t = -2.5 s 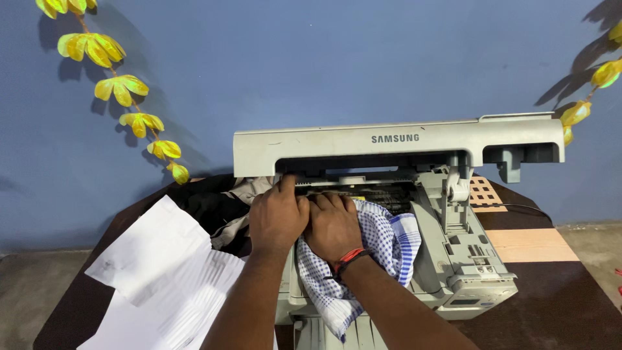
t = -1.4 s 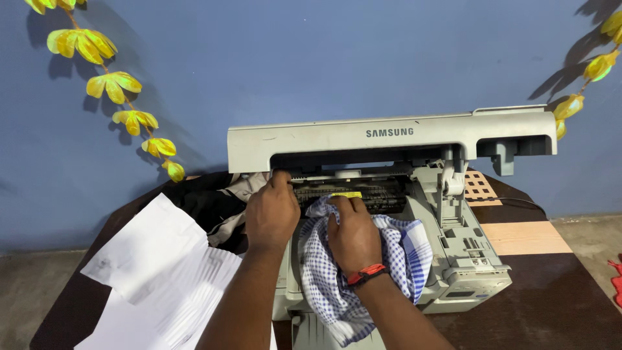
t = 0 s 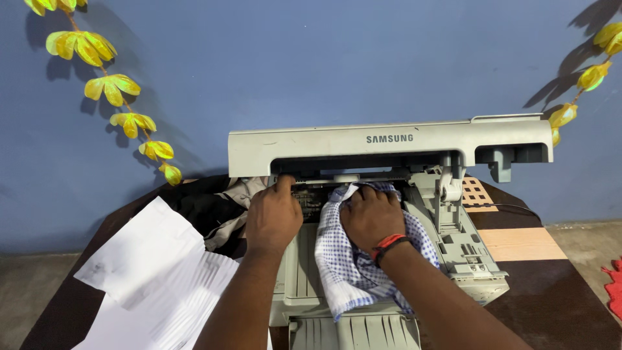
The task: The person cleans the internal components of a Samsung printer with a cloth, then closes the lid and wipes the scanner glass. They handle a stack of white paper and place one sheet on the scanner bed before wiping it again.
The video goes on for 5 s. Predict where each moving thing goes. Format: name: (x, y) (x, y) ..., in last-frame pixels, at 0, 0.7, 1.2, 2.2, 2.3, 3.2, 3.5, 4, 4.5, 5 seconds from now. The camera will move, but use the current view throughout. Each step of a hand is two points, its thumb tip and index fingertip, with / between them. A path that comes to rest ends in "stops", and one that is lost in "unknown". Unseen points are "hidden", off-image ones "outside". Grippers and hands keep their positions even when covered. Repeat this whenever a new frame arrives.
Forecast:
blue and white checked cloth: (364, 248) (354, 245) (356, 236) (354, 240) (356, 239) (373, 281) (362, 332) (359, 315) (380, 271) (374, 244)
right hand: (345, 208)/(358, 202) (323, 202)/(333, 206) (344, 196)/(352, 204) (331, 203)/(343, 193) (342, 205)/(359, 199) (345, 289)/(348, 258) (385, 326)/(384, 337) (384, 275)/(392, 279) (327, 258)/(334, 234) (380, 216)/(374, 206)

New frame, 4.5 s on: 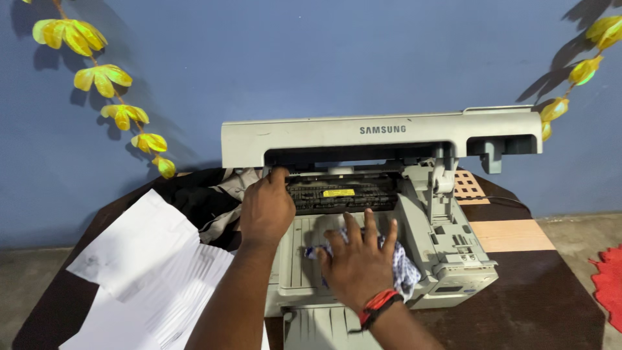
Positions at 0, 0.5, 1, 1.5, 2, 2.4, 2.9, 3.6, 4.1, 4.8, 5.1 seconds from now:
blue and white checked cloth: (374, 264) (368, 238) (385, 210) (372, 217) (361, 212) (349, 221) (336, 212) (376, 208) (376, 211) (356, 230) (343, 227)
right hand: (322, 252)/(329, 228) (375, 210)/(369, 200) (379, 204)/(367, 179) (373, 215)/(361, 199) (324, 207)/(315, 193) (337, 210)/(322, 190) (304, 217)/(300, 191) (383, 204)/(381, 187) (380, 205)/(385, 201) (332, 238)/(334, 219) (306, 244)/(303, 236)

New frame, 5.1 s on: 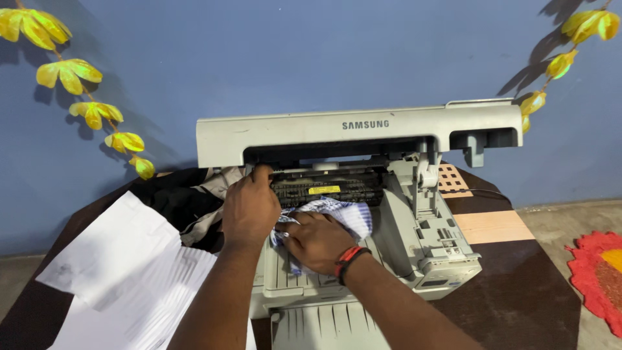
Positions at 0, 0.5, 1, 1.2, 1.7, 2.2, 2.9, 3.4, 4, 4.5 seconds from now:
blue and white checked cloth: (328, 224) (365, 225) (378, 265) (415, 298) (494, 291) stops
grey ribbed printer flap: (325, 167) (324, 167) (325, 166) (327, 169) (323, 181) (322, 186) (319, 182) (318, 173) (322, 172) (322, 169)
left hand: (266, 188)/(266, 173) (267, 189)/(267, 174) (270, 190)/(267, 174) (274, 187)/(272, 171) (277, 215)/(270, 186) (277, 218)/(265, 201) (285, 223)/(276, 198) (295, 232)/(281, 190) (284, 218)/(278, 190) (287, 190)/(294, 189)
right hand: (292, 242)/(289, 234) (340, 246)/(340, 235) (373, 302)/(353, 290) (417, 328)/(407, 318) (479, 290)/(490, 256) (406, 236)/(398, 216) (366, 229)/(357, 198) (367, 207)/(359, 168) (375, 208)/(358, 183) (375, 202)/(370, 165)

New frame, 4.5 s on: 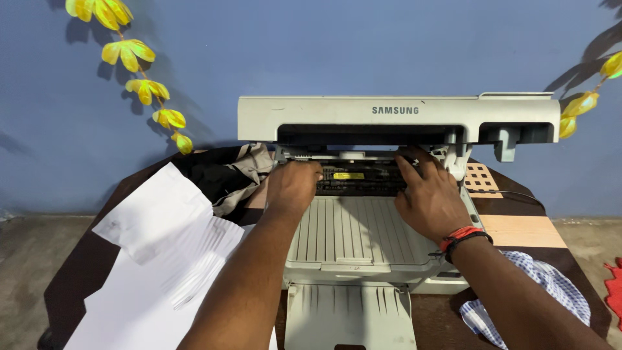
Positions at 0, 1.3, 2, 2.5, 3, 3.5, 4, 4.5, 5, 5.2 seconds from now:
right hand: (403, 193)/(400, 155) (393, 198)/(396, 170) (395, 197)/(395, 169) (377, 193)/(385, 174) (375, 191)/(384, 176) (421, 187)/(403, 182) (417, 183)/(408, 183) (364, 187)/(376, 181) stops

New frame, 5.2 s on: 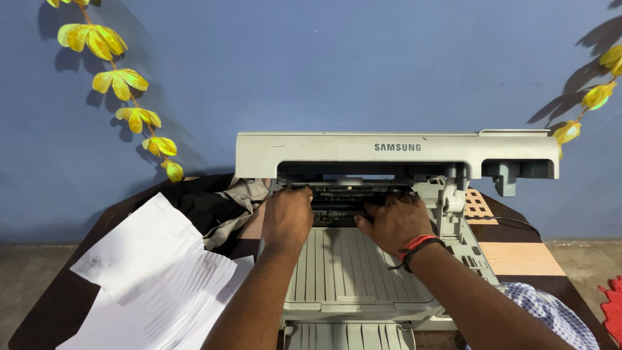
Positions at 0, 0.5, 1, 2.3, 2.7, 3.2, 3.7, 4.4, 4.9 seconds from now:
left hand: (307, 200)/(310, 196) (307, 201)/(310, 195) (305, 200)/(309, 197) (310, 207)/(310, 208) (315, 212)/(312, 208) (315, 200)/(311, 201) (300, 210)/(310, 196) (300, 214)/(315, 199) (309, 204)/(310, 195)
right hand: (359, 217)/(370, 207) (358, 219)/(370, 208) (355, 221)/(368, 206) (397, 217)/(394, 212) (394, 216)/(386, 208) (387, 212)/(379, 198) (395, 202)/(388, 199) (401, 208)/(392, 208) (394, 201)/(386, 195)

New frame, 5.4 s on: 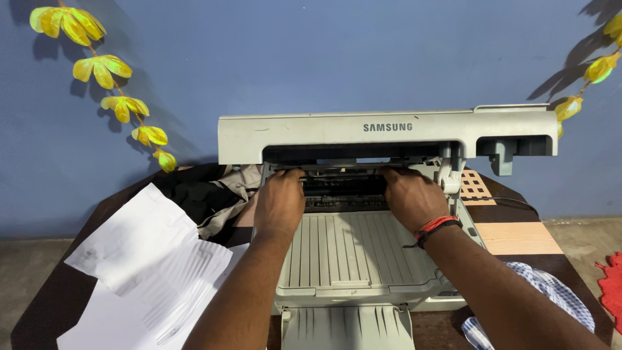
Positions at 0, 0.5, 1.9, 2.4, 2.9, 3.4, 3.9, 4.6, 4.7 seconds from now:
left hand: (299, 184)/(301, 175) (300, 183)/(303, 177) (317, 199)/(314, 195) (320, 203)/(315, 200) (312, 188)/(309, 179) (313, 187)/(311, 179) (307, 183)/(308, 178) (313, 196)/(306, 188) (315, 199)/(307, 188)
right hand: (391, 188)/(385, 173) (388, 187)/(387, 181) (373, 198)/(372, 197) (376, 187)/(373, 185) (380, 189)/(383, 191) (378, 187)/(380, 182) (375, 185)/(374, 177) (371, 201)/(370, 192) (370, 200)/(369, 191)

